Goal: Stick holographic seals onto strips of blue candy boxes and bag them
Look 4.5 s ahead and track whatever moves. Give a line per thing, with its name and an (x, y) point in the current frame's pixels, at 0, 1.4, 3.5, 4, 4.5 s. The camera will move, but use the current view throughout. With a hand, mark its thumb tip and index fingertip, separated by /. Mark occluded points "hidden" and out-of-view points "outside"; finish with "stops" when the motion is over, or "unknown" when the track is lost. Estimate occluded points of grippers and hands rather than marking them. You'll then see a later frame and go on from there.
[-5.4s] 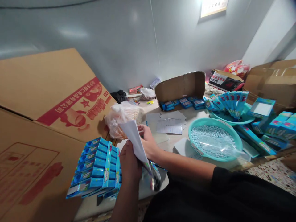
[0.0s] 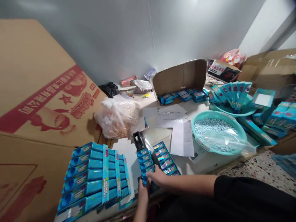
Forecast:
white sheet of holographic seals: (182, 138) (182, 138) hidden (145, 173) (159, 159)
strip of blue candy boxes: (146, 165) (167, 160) stops
left hand: (149, 175)/(146, 174) (169, 167)/(158, 162) unknown

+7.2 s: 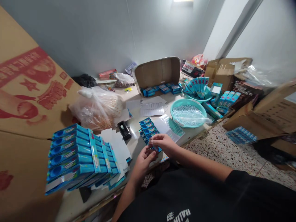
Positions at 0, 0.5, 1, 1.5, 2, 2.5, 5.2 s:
white sheet of holographic seals: (168, 128) (168, 128) (168, 128) (168, 128) (168, 128) (168, 128) (156, 114)
small holographic seal: (151, 145) (150, 142) (153, 145) (151, 151) (153, 151) (155, 149) hidden
left hand: (155, 150)/(154, 145) (153, 143)/(153, 142) (155, 150)/(152, 152) (151, 156)/(151, 158) (152, 152)/(150, 160) (153, 150)/(152, 154) (157, 130)/(159, 119)
right hand: (150, 142)/(151, 141) (151, 139)/(148, 139) (154, 140)/(153, 137) (151, 151)/(152, 146) (154, 152)/(153, 150) (159, 145)/(156, 145) (175, 121)/(168, 122)

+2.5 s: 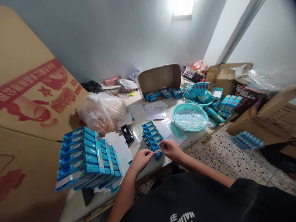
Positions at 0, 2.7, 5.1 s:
white sheet of holographic seals: (171, 131) (158, 117) (168, 122)
left hand: (156, 152)/(155, 157) (159, 132)/(161, 122) (140, 129)/(137, 127)
right hand: (161, 147)/(159, 148) (177, 124)/(170, 124) (148, 137)/(144, 137)

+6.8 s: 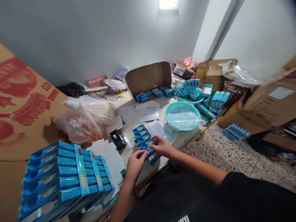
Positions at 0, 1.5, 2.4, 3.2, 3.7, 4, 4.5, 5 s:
white sheet of holographic seals: (163, 131) (162, 135) (166, 123) (163, 126) (159, 131) (161, 111) (179, 118) (184, 122)
small holographic seal: hidden hidden hidden hidden hidden (154, 147) (136, 144) (137, 147)
left hand: (149, 151)/(147, 152) (138, 168)/(134, 170) (162, 139)/(157, 118) (155, 133)/(159, 123) (162, 136)/(164, 129) (161, 141)/(162, 142) (138, 145)/(132, 149) (131, 149)/(134, 139)
right hand: (150, 147)/(150, 142) (169, 144)/(169, 142) (171, 118)/(167, 121) (165, 126)/(162, 121) (172, 121)/(171, 122) (186, 106)/(183, 108) (174, 126)/(174, 115) (145, 147)/(141, 149)

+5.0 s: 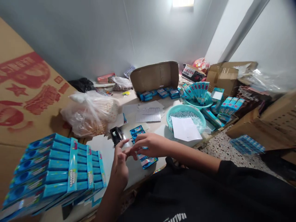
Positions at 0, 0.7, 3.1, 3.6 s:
white sheet of holographic seals: (185, 129) (185, 129) (185, 129) (184, 121)
small holographic seal: (128, 150) (134, 140) (143, 147) (142, 147)
left hand: (119, 153)/(127, 141) (122, 146)/(133, 139) unknown
right hand: (137, 152)/(132, 154) (134, 140)/(130, 136) (149, 141)/(155, 141) (183, 129)/(180, 128)

